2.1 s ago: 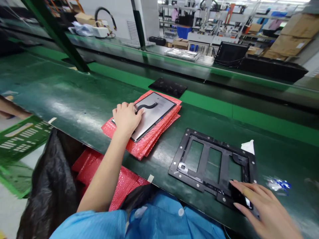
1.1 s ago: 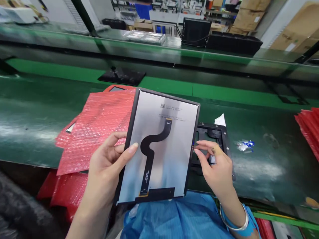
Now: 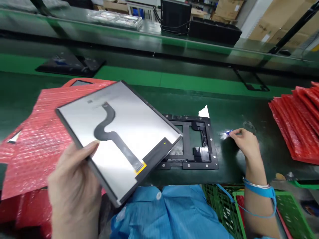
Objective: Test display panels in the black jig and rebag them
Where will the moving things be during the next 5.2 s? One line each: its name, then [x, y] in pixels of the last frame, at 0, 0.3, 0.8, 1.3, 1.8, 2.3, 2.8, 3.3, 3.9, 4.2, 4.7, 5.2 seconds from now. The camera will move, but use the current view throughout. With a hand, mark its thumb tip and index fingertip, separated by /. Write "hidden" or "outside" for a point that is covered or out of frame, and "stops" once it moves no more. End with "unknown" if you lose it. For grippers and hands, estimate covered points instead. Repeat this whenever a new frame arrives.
display panel with ribbon cable: [120, 136] [153, 138] [209, 107] [203, 129] [191, 144] [191, 144] [184, 146] [182, 146] [175, 144] [175, 140] [176, 140] [181, 138]
red bubble wrap bag: [42, 136] [42, 136] [42, 136] [23, 148] [49, 230] stops
left hand: [100, 140]/[94, 132] [140, 136]/[137, 130] [140, 140]/[136, 117] [28, 167]/[24, 153] [55, 176]/[38, 164] [147, 151]/[144, 131] [147, 150]/[151, 136] [149, 151]/[153, 139] [160, 152]/[157, 138] [209, 176]/[210, 159] [191, 136]/[191, 127] [172, 117]/[173, 111]
right hand: [232, 133]/[233, 135] [209, 149]/[209, 132] [238, 131]/[241, 132] [223, 127]/[228, 128] [204, 133]/[207, 129] [200, 134]/[204, 130] [197, 133]/[201, 128] [194, 135]/[199, 130] unknown

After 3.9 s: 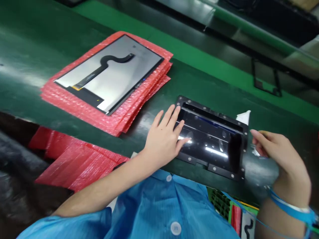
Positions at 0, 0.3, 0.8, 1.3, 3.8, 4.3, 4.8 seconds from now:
display panel with ribbon cable: [210, 139] [202, 133] [205, 134] [221, 135] hidden hidden hidden
display panel with ribbon cable: [110, 73] [110, 73] [110, 73] [110, 73] [117, 75] [117, 73] [113, 73]
left hand: [191, 141]/[190, 125] [235, 184]/[238, 166] [227, 137]/[228, 126] [222, 110]/[225, 103] [106, 75]/[94, 66] [95, 68]/[84, 51] [89, 61]/[85, 53]

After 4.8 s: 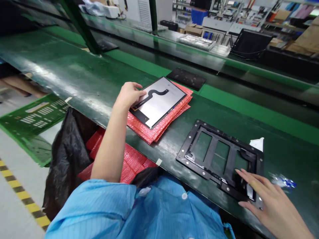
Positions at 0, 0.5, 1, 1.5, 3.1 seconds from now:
display panel with ribbon cable: [157, 101] [160, 101] [226, 155] [213, 141] [237, 164]
peel-off strip with blue tab: hidden hidden [261, 168] [265, 174] hidden
left hand: [146, 94]/[144, 90] [149, 98]/[146, 87] [222, 149]/[209, 137] [209, 135]/[202, 123] [202, 151]/[202, 129]
right hand: [243, 194]/[238, 171] [248, 195]/[239, 174] [258, 171]/[254, 170] [279, 174]/[274, 178] [264, 167]/[262, 159]

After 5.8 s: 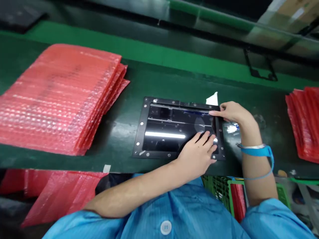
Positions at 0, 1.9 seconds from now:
display panel with ribbon cable: [179, 129] [176, 107]
left hand: [215, 162]/[214, 149] [129, 75]/[132, 85]
right hand: [207, 115]/[221, 117] [217, 111]/[208, 116]

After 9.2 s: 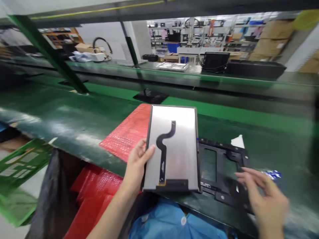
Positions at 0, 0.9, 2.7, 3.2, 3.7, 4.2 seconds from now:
display panel with ribbon cable: [172, 148] [178, 144] hidden hidden [223, 172] [221, 170]
peel-off strip with blue tab: [198, 141] [279, 171] hidden hidden hidden hidden
left hand: [157, 145]/[153, 141] [172, 142]/[165, 136] [185, 166]/[184, 143] [186, 167]/[185, 145] [186, 167]/[189, 153] [186, 166]/[188, 154]
right hand: [244, 174]/[244, 170] [268, 166]/[266, 170] unknown

